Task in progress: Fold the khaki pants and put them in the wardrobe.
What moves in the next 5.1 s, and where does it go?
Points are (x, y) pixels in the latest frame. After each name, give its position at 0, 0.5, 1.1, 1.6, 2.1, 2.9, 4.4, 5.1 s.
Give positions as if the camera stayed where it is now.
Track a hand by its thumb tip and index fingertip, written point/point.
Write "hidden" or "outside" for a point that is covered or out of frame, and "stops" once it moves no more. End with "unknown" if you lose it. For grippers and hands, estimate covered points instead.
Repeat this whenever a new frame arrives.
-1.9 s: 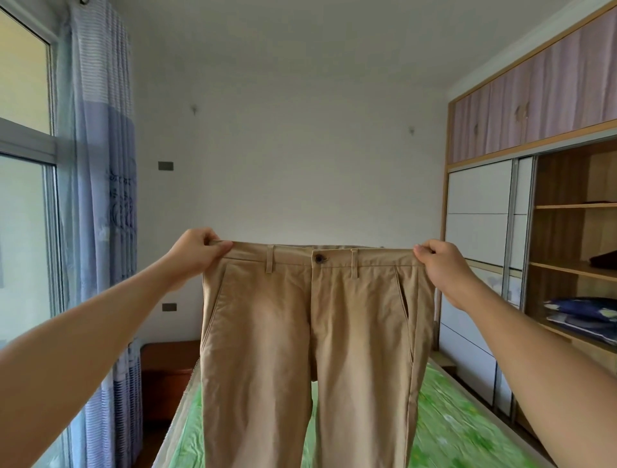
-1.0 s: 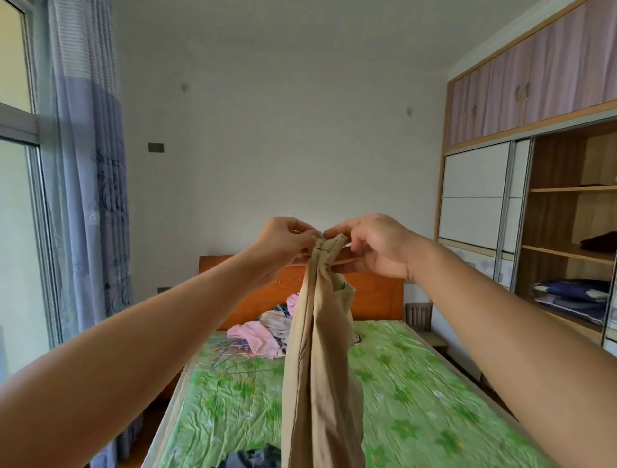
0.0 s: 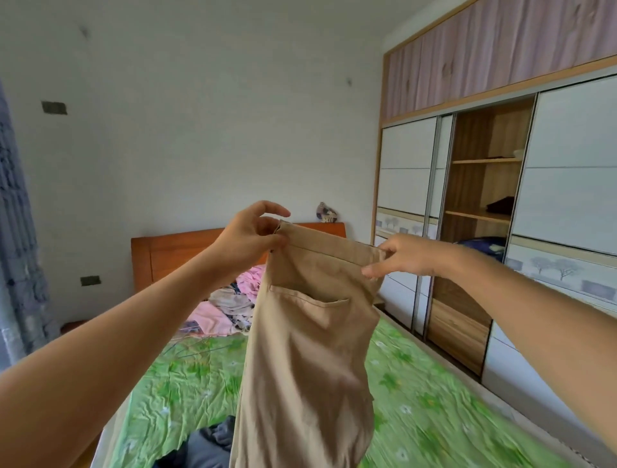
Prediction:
khaki pants: (308, 352) (379, 341) (482, 327) (447, 315) (409, 316) (439, 315) (441, 317) (511, 326)
left hand: (280, 242)/(288, 220) (318, 223)/(336, 206) (445, 238)/(439, 227) (433, 197)/(420, 189) (397, 194)/(383, 188) (433, 225)/(411, 212) (440, 200)/(433, 192) (441, 229)/(417, 215)
right hand: (359, 273)/(379, 272) (421, 262)/(414, 244) (473, 237)/(461, 205) (476, 315)/(473, 326) (445, 303)/(430, 300) (439, 225)/(433, 223) (473, 322)/(452, 310) (508, 216)/(507, 208)

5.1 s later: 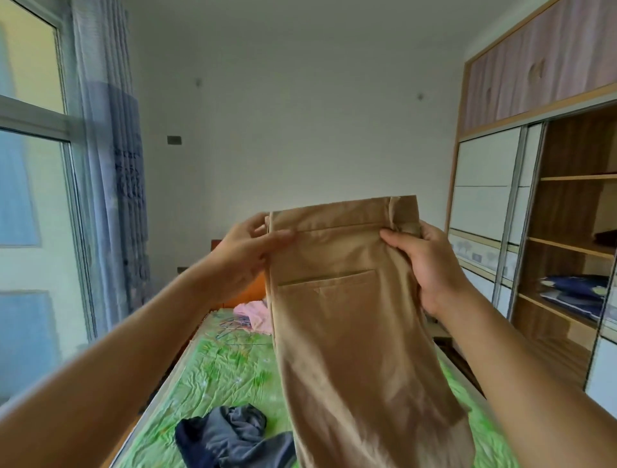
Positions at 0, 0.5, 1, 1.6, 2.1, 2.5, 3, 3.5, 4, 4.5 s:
khaki pants: (359, 338) (417, 314) (405, 356) (381, 453) (368, 467) outside outside outside outside outside
left hand: (293, 237)/(296, 225) (342, 168)/(352, 179) (360, 283)/(356, 279) (339, 397)/(342, 391) (343, 436)/(333, 429) outside (332, 467)/outside (328, 457)/(327, 445) outside outside
right hand: (379, 232)/(373, 224) (490, 179)/(480, 174) (426, 290)/(419, 284) (393, 396)/(391, 388) (384, 442)/(385, 437) outside outside outside outside outside

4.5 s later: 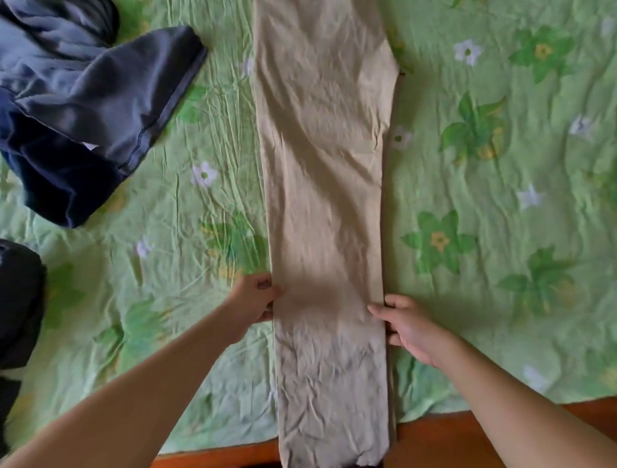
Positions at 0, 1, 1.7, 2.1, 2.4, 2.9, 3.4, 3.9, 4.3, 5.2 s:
khaki pants: (326, 212) (329, 278) (331, 303) (332, 315) (329, 286) (322, 159) (323, 171) (337, 208) (339, 206) (327, 144)
left hand: (285, 288)/(289, 287) (290, 416)/(298, 412) (292, 436)/(303, 438) (271, 449)/(295, 430) (276, 427)/(282, 412) (291, 255)/(295, 260) (281, 279)/(286, 279) (312, 349)/(315, 330) (298, 257)/(296, 254) (298, 267)/(301, 267)
right hand: (364, 307)/(365, 305) (381, 395)/(391, 409) (384, 423)/(398, 436) (407, 444)/(379, 433) (404, 446)/(390, 429) (358, 253)/(350, 249) (362, 266)/(359, 264) (380, 332)/(379, 321) (369, 254)/(371, 247) (372, 239)/(375, 236)

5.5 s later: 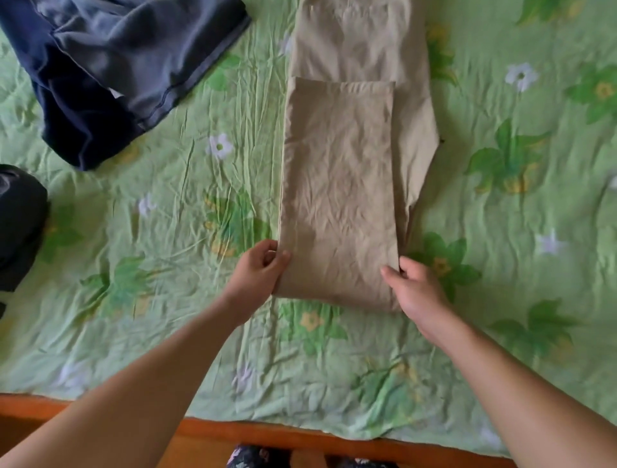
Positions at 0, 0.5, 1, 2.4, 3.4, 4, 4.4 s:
khaki pants: (349, 154) (345, 215) (345, 210) (350, 197) (343, 234) (338, 231) (338, 225)
left hand: (288, 252)/(290, 259) (282, 325)/(285, 331) (293, 206)/(293, 199) (282, 315)/(283, 324) (286, 306)/(283, 295) (275, 210)/(278, 193) (278, 166)/(286, 121)
right hand: (380, 266)/(376, 272) (373, 337)/(381, 325) (369, 206)/(375, 204) (374, 315)/(373, 311) (369, 330)/(375, 313) (380, 219)/(384, 208) (376, 188)/(379, 183)

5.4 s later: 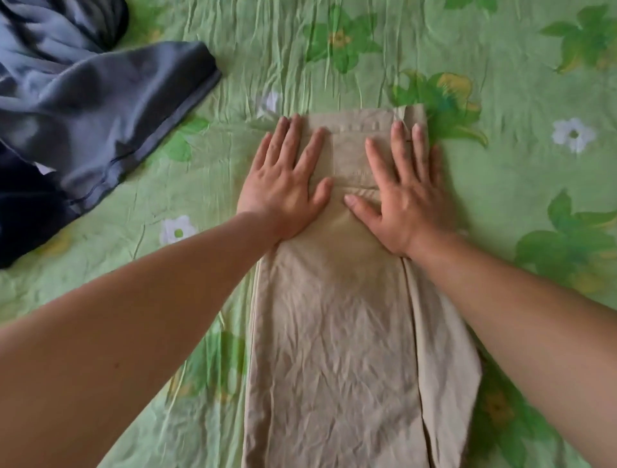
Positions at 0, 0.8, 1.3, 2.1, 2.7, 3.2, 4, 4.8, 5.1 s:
khaki pants: (352, 309) (345, 324) (350, 349) (350, 357) (352, 362) (350, 331) (353, 299) (353, 311) (353, 320)
left hand: (328, 177)/(314, 129) (318, 346)/(312, 294) outside/(289, 435) (274, 380)/(247, 329) (269, 343)/(272, 299) (276, 197)/(266, 183) (326, 168)/(316, 121) outside/(275, 406) outside/(271, 433)
right hand: (350, 196)/(374, 141) (335, 355)/(346, 300) outside/(362, 442) (454, 357)/(476, 354) (478, 339)/(477, 330) (374, 201)/(381, 210) (351, 173)/(370, 131) outside/(361, 410) outside/(354, 447)

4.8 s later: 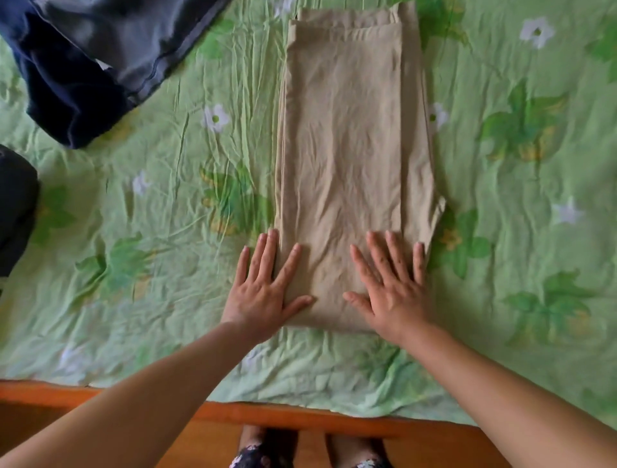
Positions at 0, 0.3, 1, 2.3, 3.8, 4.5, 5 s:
khaki pants: (352, 174) (352, 178) (352, 188) (367, 165) (358, 191) (355, 183) (348, 190)
left hand: (310, 295)/(294, 245) (308, 318)/(292, 261) (279, 279)/(285, 265) (293, 183)/(285, 172) (286, 177)/(290, 172) (293, 173)/(269, 136) (321, 220)/(314, 174)
right hand: (348, 292)/(356, 246) (348, 315)/(350, 270) (421, 286)/(392, 277) (440, 219)/(429, 220) (406, 191)/(414, 190) (412, 176)/(440, 139) (361, 222)/(375, 175)

